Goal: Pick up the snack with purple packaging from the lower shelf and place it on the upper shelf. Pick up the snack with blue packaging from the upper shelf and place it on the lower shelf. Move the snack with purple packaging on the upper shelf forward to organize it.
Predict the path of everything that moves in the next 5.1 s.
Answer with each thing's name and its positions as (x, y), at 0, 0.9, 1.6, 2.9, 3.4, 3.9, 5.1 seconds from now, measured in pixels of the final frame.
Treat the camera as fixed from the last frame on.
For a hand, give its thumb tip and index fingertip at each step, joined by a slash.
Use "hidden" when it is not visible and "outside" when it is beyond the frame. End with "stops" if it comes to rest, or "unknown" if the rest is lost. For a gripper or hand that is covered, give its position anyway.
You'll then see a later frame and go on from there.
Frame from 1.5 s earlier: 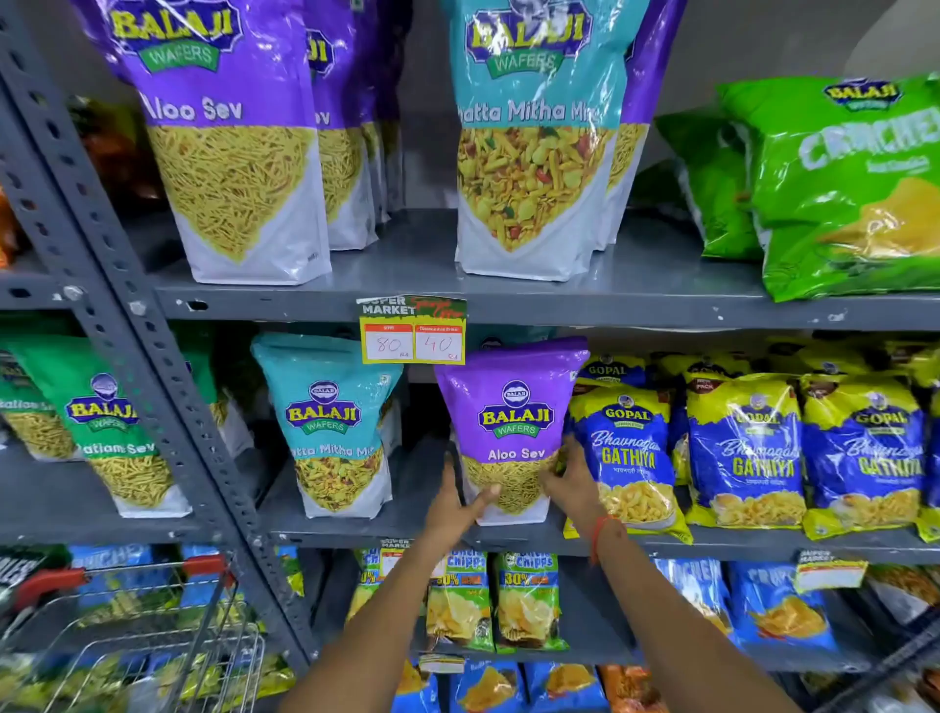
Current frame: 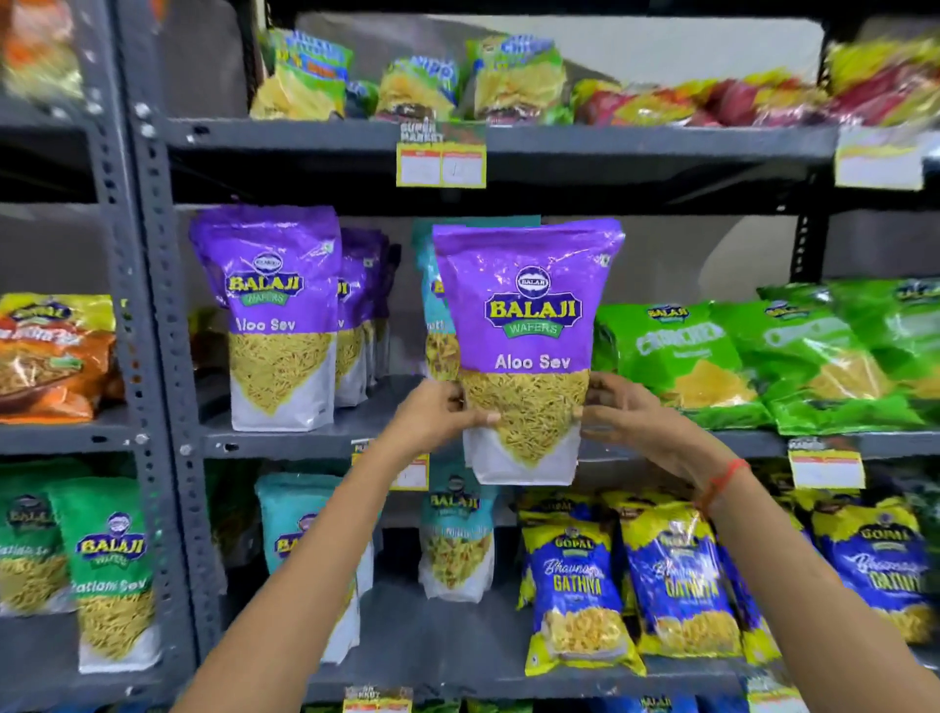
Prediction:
purple Balaji Aloo Sev pouch: (526, 350) (579, 329) stops
teal Balaji Khatta Mitha Mix pouch: (438, 320) (438, 320) (467, 319) (436, 329) (452, 440) (452, 563) (464, 563)
left hand: (504, 411)/(472, 418) (558, 375)/(533, 383) (478, 356)/(412, 328) (444, 399)/(417, 389) (447, 525)/(414, 484) (432, 635)/(424, 609) (458, 500)/(449, 492)
right hand: (571, 413)/(564, 385) (613, 376)/(629, 347) (496, 373)/(507, 343) (469, 399)/(501, 381) (473, 527)/(484, 490) (474, 624)/(482, 584) (504, 487)/(508, 480)

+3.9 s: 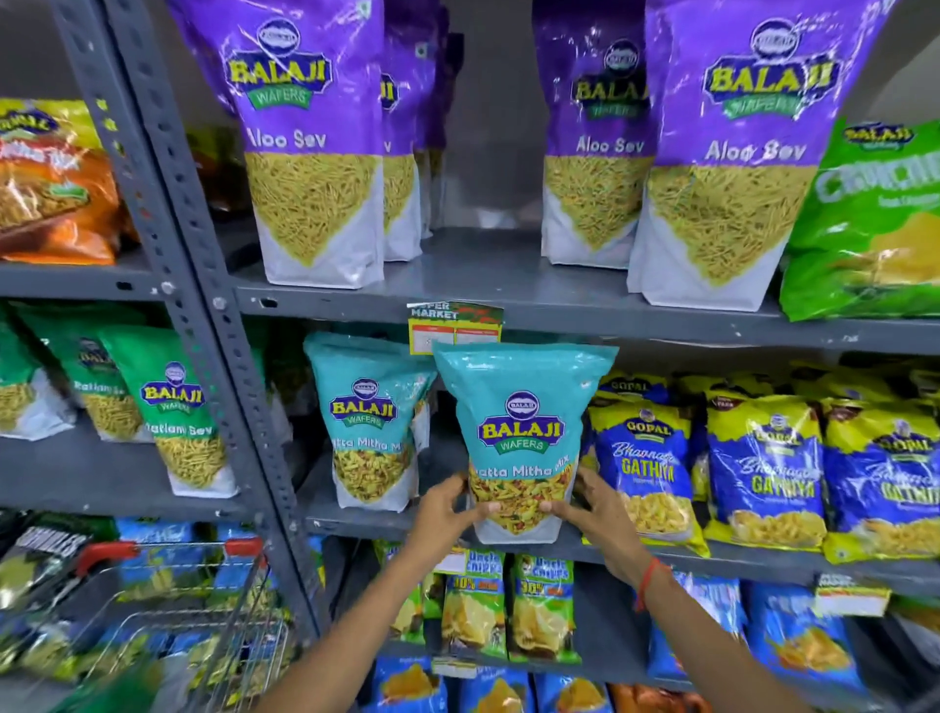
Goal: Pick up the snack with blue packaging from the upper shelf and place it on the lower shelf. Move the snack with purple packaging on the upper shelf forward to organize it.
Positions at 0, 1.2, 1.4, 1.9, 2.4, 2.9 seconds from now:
purple Balaji Aloo Sev pouch: (743, 147) (743, 147) (743, 147) (742, 147) (670, 147) (632, 146)
teal Balaji Khatta Mitha Mix pouch: (520, 444) (539, 451) stops
left hand: (494, 507)/(486, 480) (542, 385)/(527, 372) (596, 272)/(580, 244) (697, 224)/(640, 211) (635, 230)/(596, 259) (592, 229)/(575, 235)
right hand: (542, 506)/(550, 465) (599, 372)/(605, 364) (660, 283)/(663, 273) (736, 222)/(812, 217) (670, 244)/(706, 212) (633, 246)/(677, 207)

